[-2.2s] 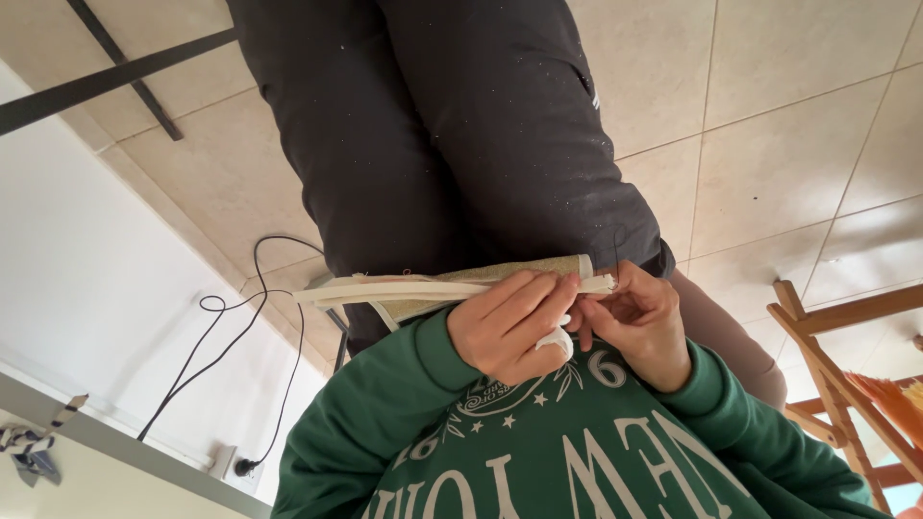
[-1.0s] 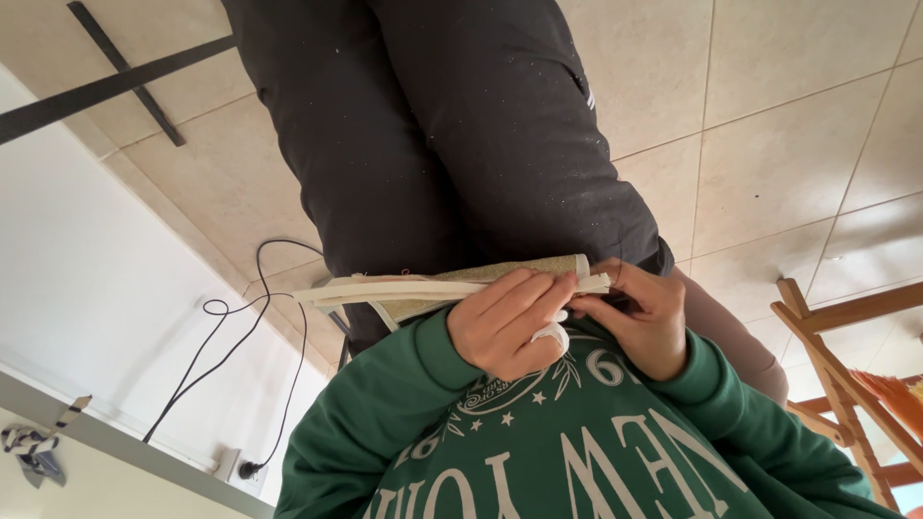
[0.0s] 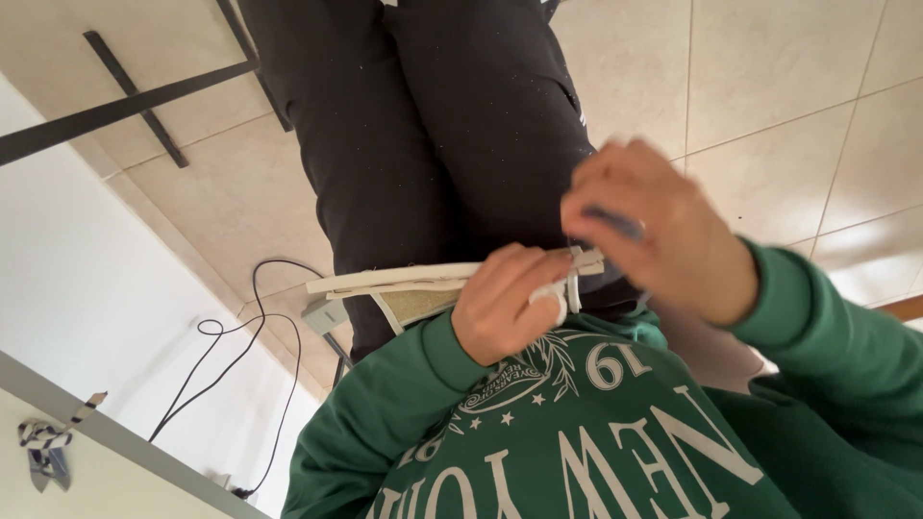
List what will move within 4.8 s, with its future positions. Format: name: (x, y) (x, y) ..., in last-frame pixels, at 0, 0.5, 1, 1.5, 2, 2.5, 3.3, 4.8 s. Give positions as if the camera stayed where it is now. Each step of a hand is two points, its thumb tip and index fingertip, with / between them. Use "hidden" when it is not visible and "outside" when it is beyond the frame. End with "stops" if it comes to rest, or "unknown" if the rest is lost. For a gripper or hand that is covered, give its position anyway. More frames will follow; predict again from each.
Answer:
sewing needle with dark thread: (574, 242) (668, 38) hidden hidden hidden (558, 239) stops
left hand: (549, 286)/(542, 297) (534, 252)/(537, 274) (550, 254)/(541, 273) (537, 250)/(515, 268) (539, 249)/(508, 270) (533, 252)/(522, 269) (528, 248)/(501, 274) (528, 261)/(532, 266)
right hand: (572, 218)/(573, 220) outside unknown

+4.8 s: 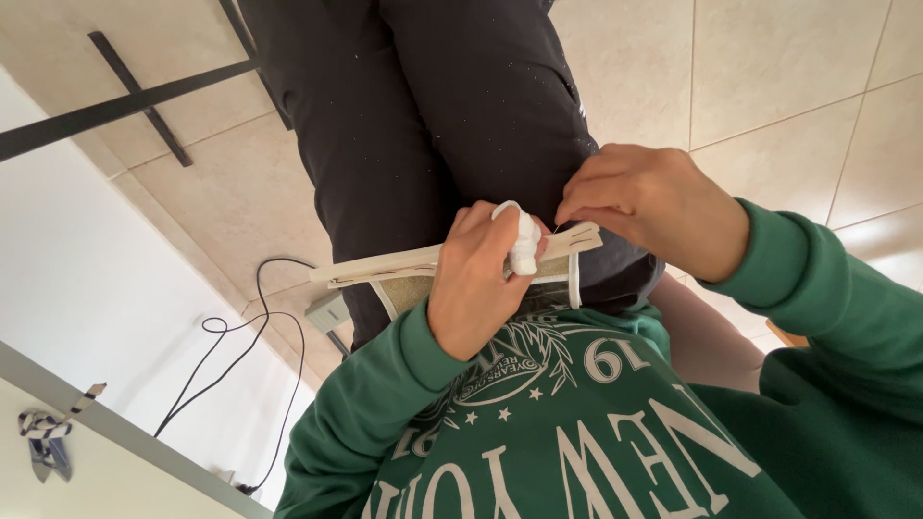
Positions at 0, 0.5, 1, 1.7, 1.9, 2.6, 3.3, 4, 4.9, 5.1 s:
fabric and clear plastic pouch with cream zipper: (436, 278) (436, 268) (438, 262) (429, 276) (427, 274) (414, 272) (439, 266) (460, 269) (478, 268) (479, 264)
sewing needle with dark thread: (557, 228) hidden hidden (543, 249) (538, 245) (513, 215) (517, 210) (520, 206) (515, 202) (504, 206)
left hand: (523, 246)/(526, 251) (520, 279)/(512, 304) (518, 270)/(512, 299) (531, 247)/(518, 260) (537, 241)/(516, 252) (517, 222)/(494, 220) (513, 198)/(483, 215) (487, 214)/(454, 225) (502, 213)/(468, 200) (503, 212)/(464, 203)
right hand: (571, 212)/(560, 216) (575, 233)/(559, 238) (573, 225)/(560, 230) (565, 231)/(550, 232) (560, 229)/(551, 232) (526, 222)/(526, 217) outside/(470, 454) (526, 189)/(537, 201) (543, 188)/(522, 196) (545, 202)/(519, 202)

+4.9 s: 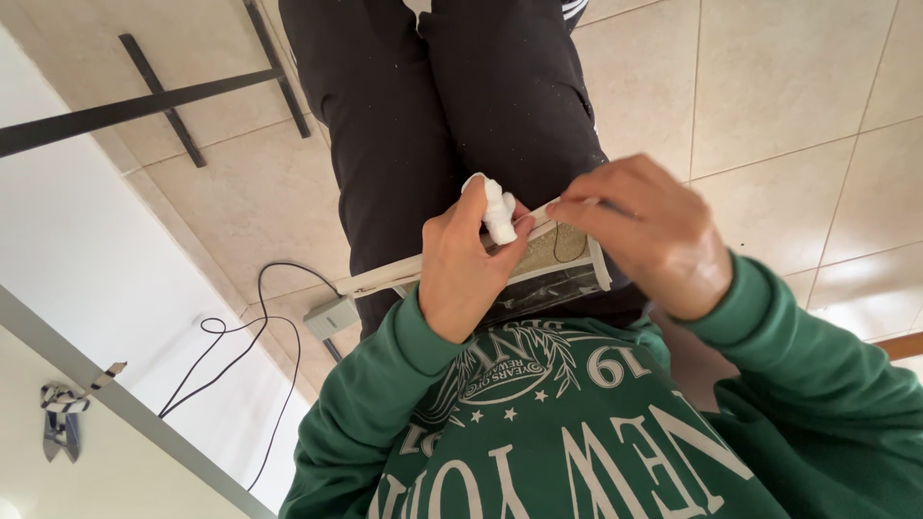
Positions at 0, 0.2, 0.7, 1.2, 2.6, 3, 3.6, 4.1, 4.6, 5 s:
fabric and clear plastic pouch with cream zipper: (505, 272) (508, 268) (507, 271) (514, 274) (461, 284) (452, 283) (466, 277) (464, 282) (469, 282) (498, 292)
sewing needle with dark thread: (548, 211) (535, 215) (543, 217) (554, 225) hidden hidden hidden (607, 146) (568, 207) (544, 245)
left hand: (530, 222)/(500, 208) (531, 221)/(497, 210) (529, 227)/(495, 205) (528, 228)/(507, 229) (524, 313)/(528, 289) (524, 303)/(527, 290) (535, 281)/(517, 297) (531, 267)/(516, 288) (534, 267)/(518, 288) (504, 261)/(500, 240)
right hand: (575, 199)/(555, 206) (574, 213)/(550, 212) (574, 209)/(558, 213) (578, 216)/(570, 231) (545, 268)/(555, 264) (546, 268)/(548, 270) (557, 252)/(555, 249) (627, 104)/(619, 109) (688, 29)/(681, 42) (557, 249)/(555, 244)

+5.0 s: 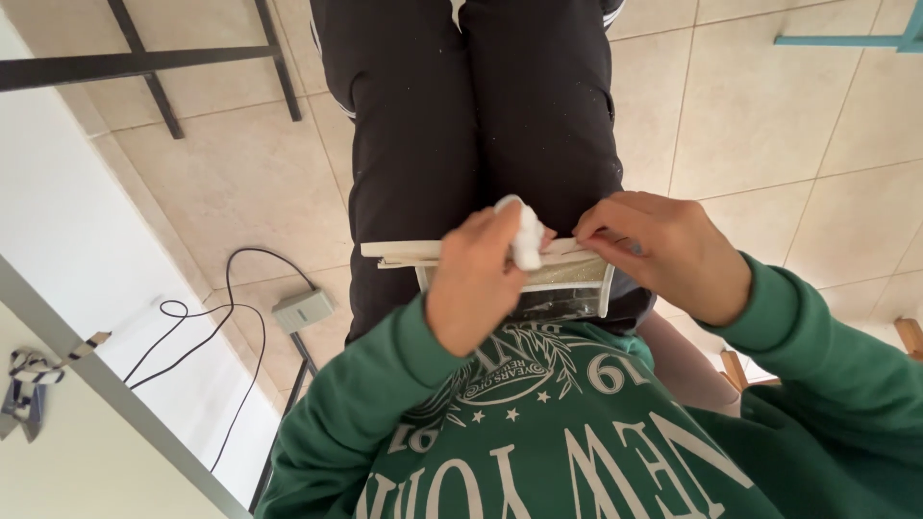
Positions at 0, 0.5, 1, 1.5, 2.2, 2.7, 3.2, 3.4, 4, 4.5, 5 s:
fabric and clear plastic pouch with cream zipper: (522, 280) (527, 282) (529, 282) (534, 282) (541, 281) (527, 264) (528, 262) (527, 266) (527, 270) (537, 281) (536, 267)
left hand: (529, 250)/(531, 227) (540, 248)/(538, 239) (541, 245)/(529, 226) (536, 249)/(539, 238) (560, 255)/(547, 260) (564, 310)/(548, 315) (566, 289)/(556, 304) (557, 265)/(556, 284) (555, 254)/(555, 267) (539, 238)/(536, 257) (514, 240)/(531, 243)
right hand: (584, 242)/(584, 236) (586, 240)/(592, 235) (578, 246)/(582, 242) (580, 243)/(581, 240) (599, 222)/(595, 229) (599, 255)/(597, 272) (600, 250)/(589, 266) (596, 239)/(590, 260) (584, 249)/(583, 252) (574, 268)/(561, 267) (630, 473)/(626, 468)

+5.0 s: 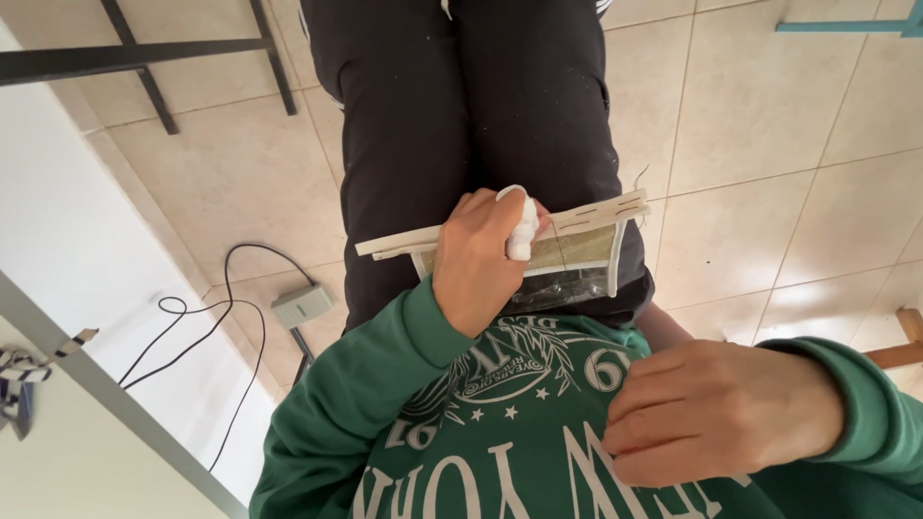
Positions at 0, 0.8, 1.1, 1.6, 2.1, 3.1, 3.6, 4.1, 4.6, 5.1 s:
sewing needle with dark thread: hidden (566, 218) (563, 220) (545, 219) (552, 219) hidden hidden hidden hidden hidden
left hand: (506, 233)/(524, 237) (509, 231)/(500, 232) (510, 231)/(506, 233) (524, 219)/(500, 223) (528, 220)/(508, 224) (532, 232)/(524, 248) (541, 271)/(533, 287) (533, 287)/(527, 299) (545, 276)/(527, 297) (547, 274)/(528, 297)
right hand: (623, 472)/(620, 466) (575, 223)/(582, 224) (573, 222)/(581, 223) (582, 227)/(557, 221) (579, 211)/(568, 223) (557, 227)/(572, 251) (555, 259)/(560, 261) (555, 283)/(570, 275) (543, 236)/(550, 244) (553, 238)/(554, 239)

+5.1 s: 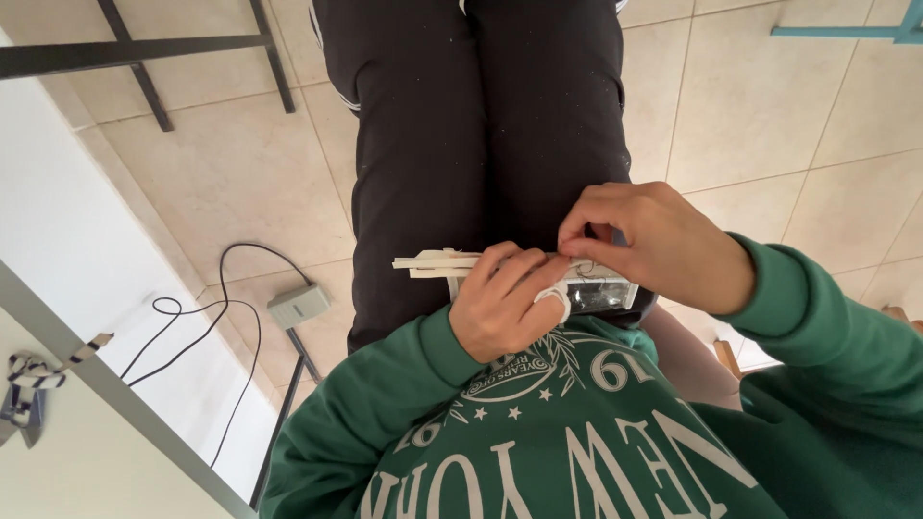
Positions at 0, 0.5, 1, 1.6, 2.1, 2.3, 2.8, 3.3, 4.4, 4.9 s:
sewing needle with dark thread: hidden (659, 136) (611, 196) (575, 241) (575, 234) hidden hidden hidden hidden hidden
left hand: (562, 283)/(542, 305) (564, 275)/(545, 305) (570, 265)/(555, 277) (532, 246)/(530, 247) (544, 255)/(546, 263) (554, 291)/(542, 291) (548, 302)/(537, 305) (549, 303)/(538, 308) (543, 270)/(542, 284) (541, 269)/(545, 284)
right hand: (565, 245)/(566, 247) (683, 124)/(675, 130) (591, 259)/(592, 247) (584, 247)/(596, 241) (594, 229)/(586, 235) (585, 244)/(575, 257) (584, 246)/(573, 255) (587, 244)/(578, 253) (577, 248)/(577, 259) (574, 253)/(571, 262)

